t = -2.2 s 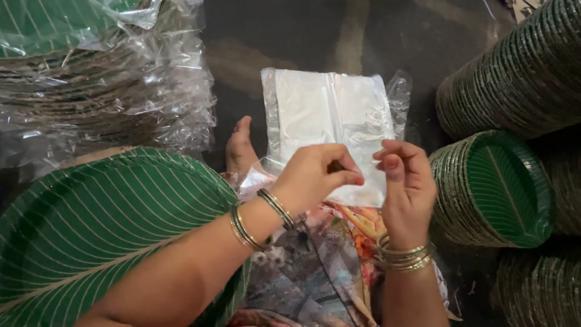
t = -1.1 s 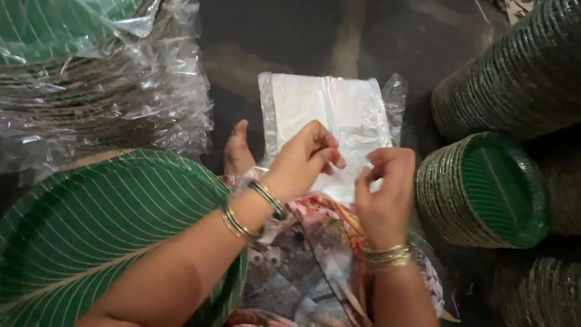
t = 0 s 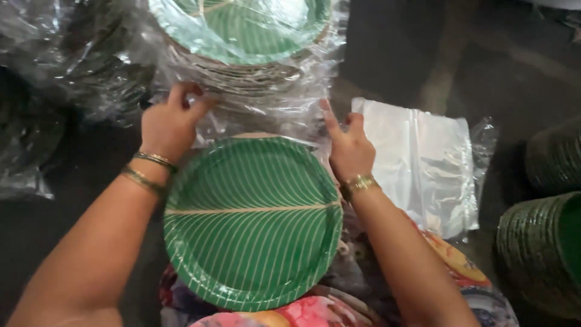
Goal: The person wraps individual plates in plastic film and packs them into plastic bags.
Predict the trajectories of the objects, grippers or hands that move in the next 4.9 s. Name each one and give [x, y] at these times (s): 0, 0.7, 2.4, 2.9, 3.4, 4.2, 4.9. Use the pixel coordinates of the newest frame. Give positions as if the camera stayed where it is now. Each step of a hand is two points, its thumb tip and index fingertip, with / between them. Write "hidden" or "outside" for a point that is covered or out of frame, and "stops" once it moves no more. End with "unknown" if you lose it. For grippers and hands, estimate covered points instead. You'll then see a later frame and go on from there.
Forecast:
clear plastic bag: [263, 123] [317, 216] hidden hidden hidden hidden hidden
stack of green leaf-pattern plates: [252, 221] [312, 218] hidden hidden hidden hidden hidden
stack of green leaf-pattern plates: hidden hidden hidden outside outside [506, 213] [419, 207]
left hand: [192, 116]/[217, 108] [238, 195]/[265, 174] unknown
right hand: [341, 141]/[325, 114] [408, 277]/[406, 261] outside/[491, 320] [541, 254]/[561, 248] outside [562, 281]/[571, 259] [427, 274]/[433, 249]

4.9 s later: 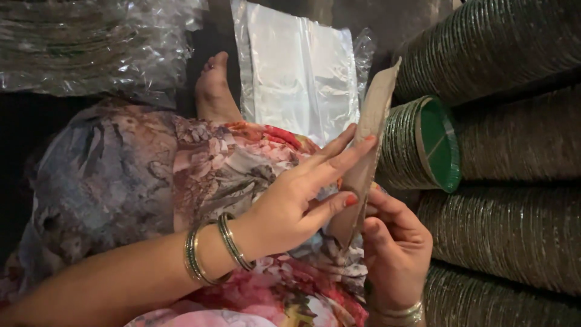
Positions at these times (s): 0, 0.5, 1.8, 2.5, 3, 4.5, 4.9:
stack of green leaf-pattern plates: [365, 154] [345, 147] [301, 153] [303, 160] [310, 154] [327, 147] [273, 143]
green paper plate: hidden [483, 178] [407, 271] stops
left hand: [353, 203]/[370, 136] [302, 161]/[307, 107] [267, 126]/[276, 96] [267, 133]/[275, 101] [267, 144]/[286, 107] [283, 181]/[303, 109] [175, 158]/[169, 88]
right hand: [370, 220]/[370, 190] [501, 265]/[501, 240] [406, 157]/[423, 148] [416, 159]/[426, 151] [389, 211]/[410, 196] unknown

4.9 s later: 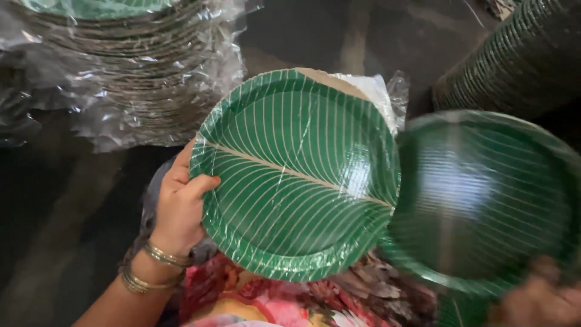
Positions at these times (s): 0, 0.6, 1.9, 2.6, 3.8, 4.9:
stack of green leaf-pattern plates: [295, 174] [225, 194] [213, 178] stops
clear plastic bag: hidden [370, 129] [352, 119] [351, 117] [365, 170] [355, 169]
left hand: [215, 181]/[215, 134] [145, 195]/[150, 152] [328, 121]/[333, 116] [337, 117]/[341, 112] [365, 128]/[356, 137] [371, 128]/[362, 133]
right hand: [498, 223]/[529, 210] [373, 214]/[365, 200] [335, 156]/[343, 154] [343, 141]/[343, 144] [377, 130]/[374, 149] [384, 124]/[376, 136]

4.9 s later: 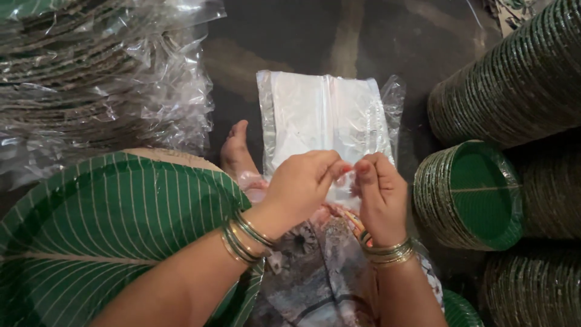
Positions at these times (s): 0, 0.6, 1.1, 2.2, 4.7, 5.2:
stack of green leaf-pattern plates: [118, 254] [118, 254] [118, 254] [118, 254] [322, 161] outside
clear plastic bag: [322, 236] [323, 235] [323, 230] [162, 119] [324, 162] outside
left hand: [347, 170]/[337, 173] [344, 177]/[326, 175] [328, 146]/[329, 139] [35, 134]/[68, 116] [282, 164]/[271, 158] outside
right hand: [362, 164]/[354, 174] [345, 179]/[362, 152] [356, 172]/[344, 159] [261, 134]/[234, 96] unknown

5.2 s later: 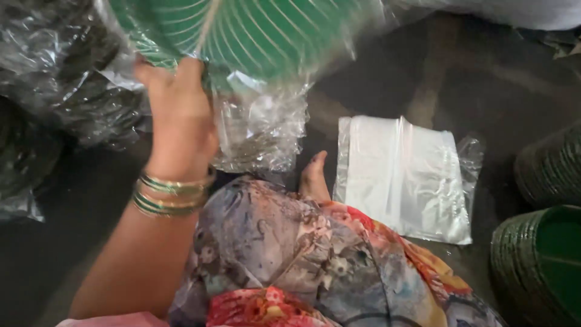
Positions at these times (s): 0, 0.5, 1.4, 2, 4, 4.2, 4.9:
stack of green leaf-pattern plates: [241, 23] outside hidden hidden hidden hidden hidden
clear plastic bag: [243, 27] outside hidden hidden hidden hidden hidden
stack of green leaf-pattern plates: hidden hidden [392, 222] [387, 259] [367, 196] [371, 199] [420, 240]
left hand: [206, 65]/[177, 45] [369, 172]/[364, 150] [360, 202]/[366, 187] [359, 213]/[366, 185] [295, 186]/[309, 150] [296, 190]/[309, 151] [351, 255]/[410, 220]

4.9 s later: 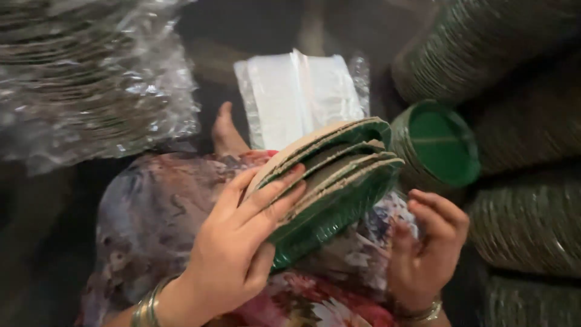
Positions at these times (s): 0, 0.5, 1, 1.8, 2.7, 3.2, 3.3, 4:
stack of green leaf-pattern plates: [322, 189] [329, 211] [333, 225] [336, 239] [170, 214] [149, 239] stops
clear plastic bag: [300, 98] [300, 98] [300, 98] [300, 98] [300, 98] [300, 98] [326, 105] [316, 87]
left hand: [260, 240]/[298, 186] [286, 272]/[321, 221] [300, 289]/[325, 247] [295, 295]/[316, 276] [57, 225]/[5, 200] [293, 102]/[297, 97] [289, 110]/[293, 105] [307, 123]/[311, 102]
right hand: [407, 216]/[415, 200] [370, 229]/[399, 220] [385, 235]/[404, 225] [389, 242]/[394, 235] [359, 189]/[374, 175] [304, 156]/[314, 152] [303, 160]/[313, 155] [332, 128]/[330, 132]

